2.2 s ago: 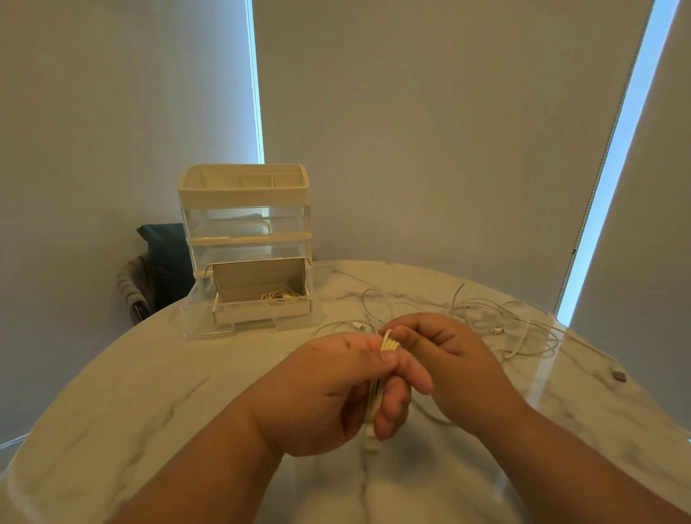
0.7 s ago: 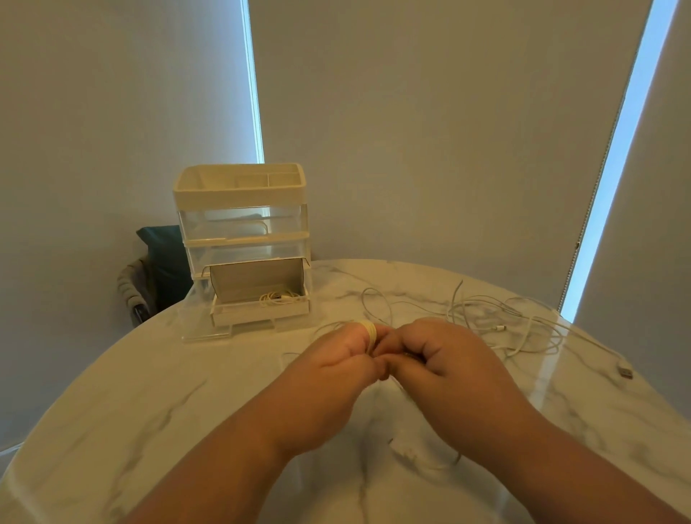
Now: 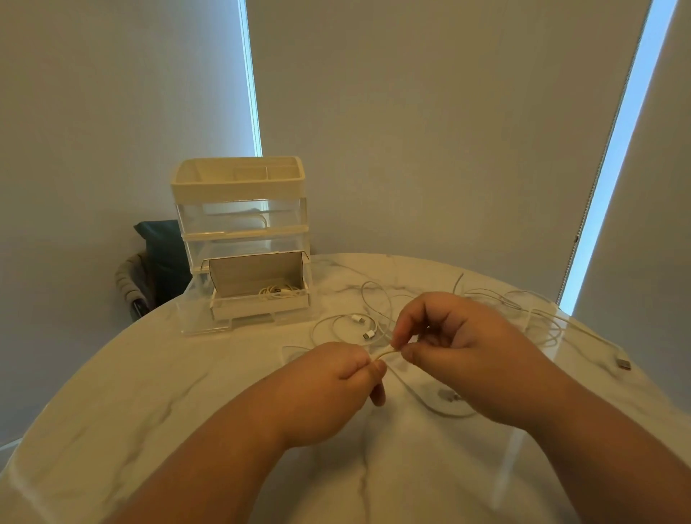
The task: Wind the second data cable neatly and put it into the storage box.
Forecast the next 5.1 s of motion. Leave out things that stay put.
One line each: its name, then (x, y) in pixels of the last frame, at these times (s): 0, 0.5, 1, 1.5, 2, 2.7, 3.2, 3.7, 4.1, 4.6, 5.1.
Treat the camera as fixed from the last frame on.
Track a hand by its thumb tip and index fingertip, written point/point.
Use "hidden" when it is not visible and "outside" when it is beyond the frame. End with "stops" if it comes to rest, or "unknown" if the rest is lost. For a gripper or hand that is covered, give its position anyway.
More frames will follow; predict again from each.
cream-white USB data cable: (381, 358) (385, 354) (345, 354) (329, 341) (322, 324) (373, 332) (366, 353) (346, 372) (344, 358) (354, 380) (357, 385)
left hand: (387, 357)/(384, 402) (388, 371)/(403, 406) (354, 313)/(359, 353) (312, 285)/(329, 288) (316, 288)/(338, 278) (412, 328)/(409, 358) (387, 366)/(421, 356) (378, 350)/(410, 354) (343, 336)/(365, 340) (368, 359)/(364, 380) (342, 352)/(348, 344)
right hand: (401, 347)/(395, 344) (432, 316)/(420, 318) (379, 338)/(368, 342) (350, 401)/(335, 408) (337, 391)/(333, 401) (365, 371)/(376, 373) (362, 388)/(380, 352) (367, 344)/(363, 363) (367, 344)/(351, 347) (363, 361)/(349, 342) (360, 363)/(347, 361)

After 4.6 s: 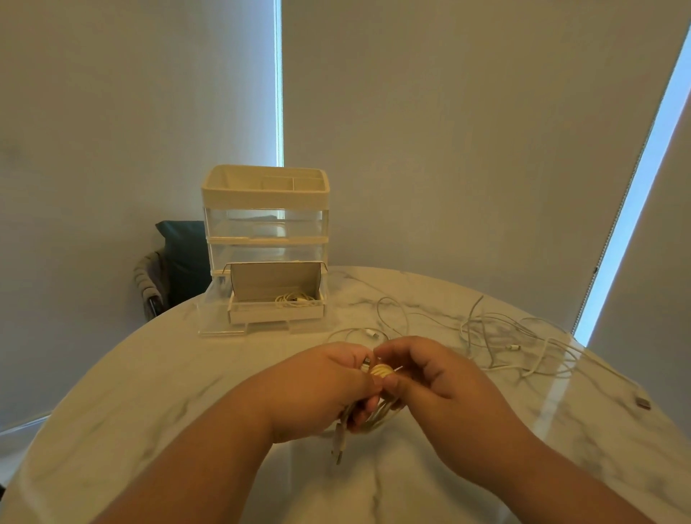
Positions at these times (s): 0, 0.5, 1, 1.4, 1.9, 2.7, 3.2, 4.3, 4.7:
cream-white USB data cable: (374, 395) (375, 401) (376, 407) (384, 406) (395, 391) (392, 375) (389, 371) (384, 366) (384, 363)
left hand: (389, 376)/(382, 397) (362, 366)/(367, 359) (383, 370)/(381, 362) (397, 367)/(393, 360) (396, 369)/(397, 378) (380, 343)/(380, 346) (378, 338)/(387, 350) (374, 339)/(381, 337) (369, 359)/(389, 353)
right hand: (384, 377)/(371, 358) (380, 379)/(366, 375) (383, 378)/(370, 352) (392, 354)/(378, 368) (405, 343)/(394, 347) (386, 365)/(380, 365) (385, 374)/(387, 346) (397, 356)/(381, 335) (396, 351)/(380, 339)

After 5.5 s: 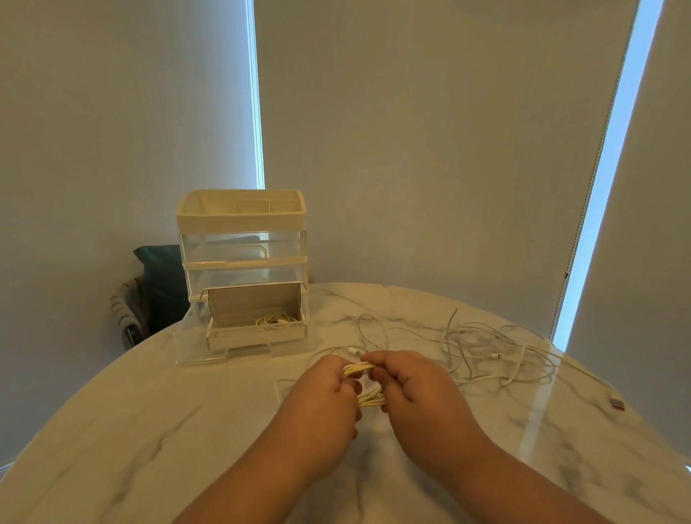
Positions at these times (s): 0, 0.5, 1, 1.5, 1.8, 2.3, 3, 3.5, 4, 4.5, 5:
cream-white USB data cable: (364, 385) (360, 388) (370, 379) (366, 398) (360, 386) (358, 383) (358, 381) (349, 360) (371, 407) (367, 384) (377, 412)
left hand: (345, 377)/(367, 377) (345, 389)/(365, 375) (353, 389)/(379, 356) (357, 368)/(370, 381) (343, 354)/(365, 360) (342, 355)/(370, 346) (344, 371)/(356, 367) (333, 355)/(346, 348) (368, 365)/(377, 385) (348, 376)/(372, 362) (365, 381)/(381, 382)
right hand: (378, 369)/(353, 355) (371, 374)/(349, 358) (378, 369)/(363, 359) (364, 379)/(348, 349) (368, 365)/(347, 368) (370, 371)/(358, 337) (373, 376)/(360, 360) (356, 380)/(354, 381) (383, 388)/(368, 391) (381, 362)/(363, 355) (377, 367)/(366, 359)

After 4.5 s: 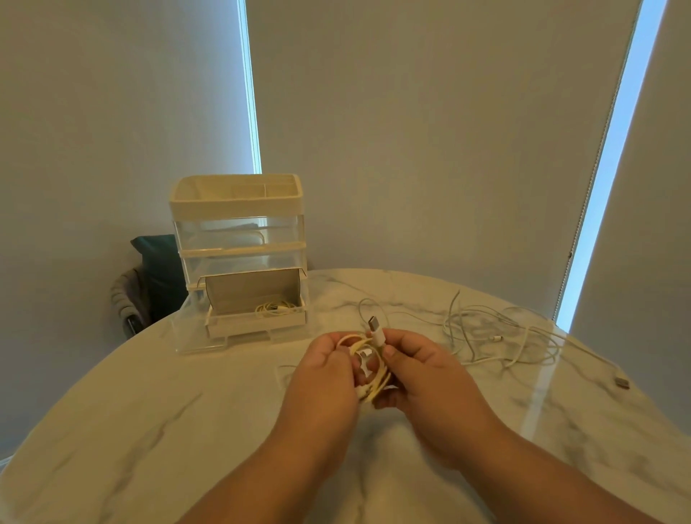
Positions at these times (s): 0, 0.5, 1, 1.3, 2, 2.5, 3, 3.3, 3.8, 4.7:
cream-white USB data cable: (368, 367) (378, 395) (358, 361) (361, 365) (336, 360) (362, 359) (354, 355) (354, 356) (365, 394) (361, 369)
left hand: (348, 360)/(373, 345) (366, 365)/(382, 365) (345, 355)/(354, 351) (348, 322)/(360, 339) (313, 330)/(324, 339) (346, 335)/(360, 333) (331, 327)/(344, 328) (334, 330)/(347, 329) (369, 349)/(382, 374) (342, 337)/(363, 355)
right hand: (382, 346)/(363, 338) (378, 351)/(367, 342) (371, 370)/(366, 350) (363, 373)/(363, 345) (362, 360)/(351, 367) (365, 364)/(346, 375) (352, 366)/(337, 330) (359, 361)/(340, 343) (385, 374)/(351, 379) (357, 371)/(347, 330)

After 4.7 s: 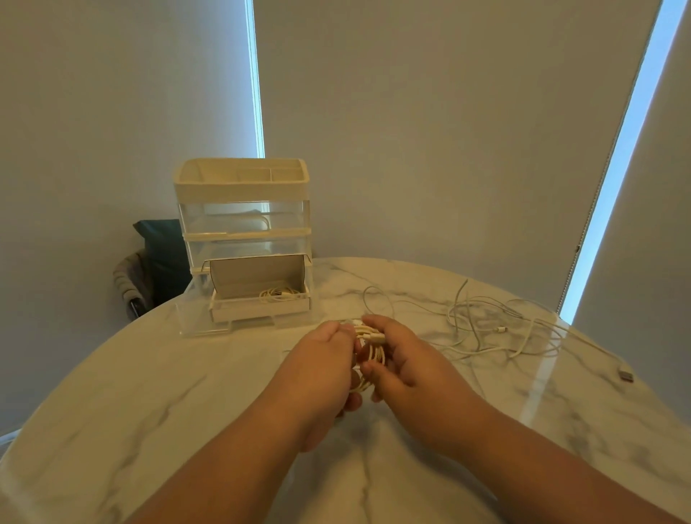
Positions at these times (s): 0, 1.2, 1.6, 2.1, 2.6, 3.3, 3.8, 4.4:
cream-white USB data cable: (367, 354) (382, 347) (386, 351) (370, 342) (365, 350) (382, 340) (365, 339) (373, 346)
left hand: (349, 322)/(370, 341) (360, 314)/(380, 336) (369, 319)/(387, 343) (346, 310)/(371, 328) (354, 315)/(372, 328) (370, 318)/(392, 334) (351, 309)/(369, 313) (362, 325)/(366, 331)
right hand: (363, 357)/(354, 316) (397, 342)/(412, 330) (404, 345)/(410, 321) (369, 327)/(360, 311) (376, 319)/(363, 326) (382, 353)/(376, 311) (372, 325)/(345, 322) (377, 331)/(362, 346)

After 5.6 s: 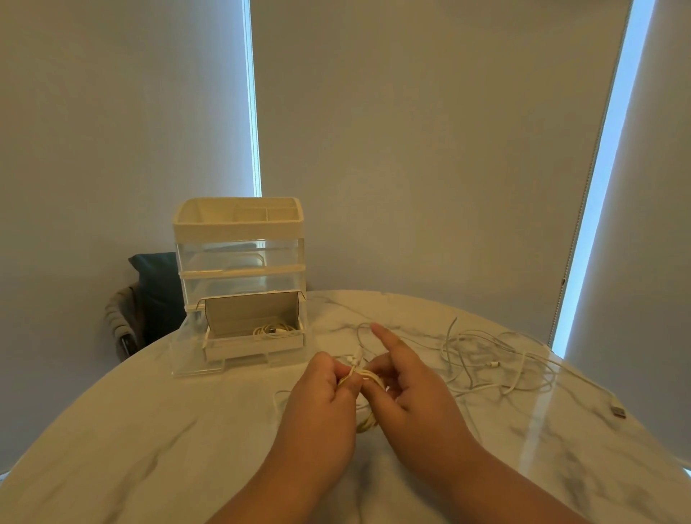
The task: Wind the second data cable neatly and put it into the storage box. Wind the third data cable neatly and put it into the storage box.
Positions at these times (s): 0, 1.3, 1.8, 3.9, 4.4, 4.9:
cream-white USB data cable: (364, 393) (354, 409) (357, 408) hidden hidden (231, 341)
left hand: (354, 368)/(357, 382) (342, 379)/(345, 384) (343, 386)/(347, 389) (226, 329)/(223, 330) (264, 292)/(274, 292) (296, 391)/(265, 389)
right hand: (363, 377)/(367, 322) (373, 402)/(366, 389) (375, 399)/(370, 388) (347, 418)/(339, 411) (349, 404)/(343, 400) (388, 380)/(379, 375)

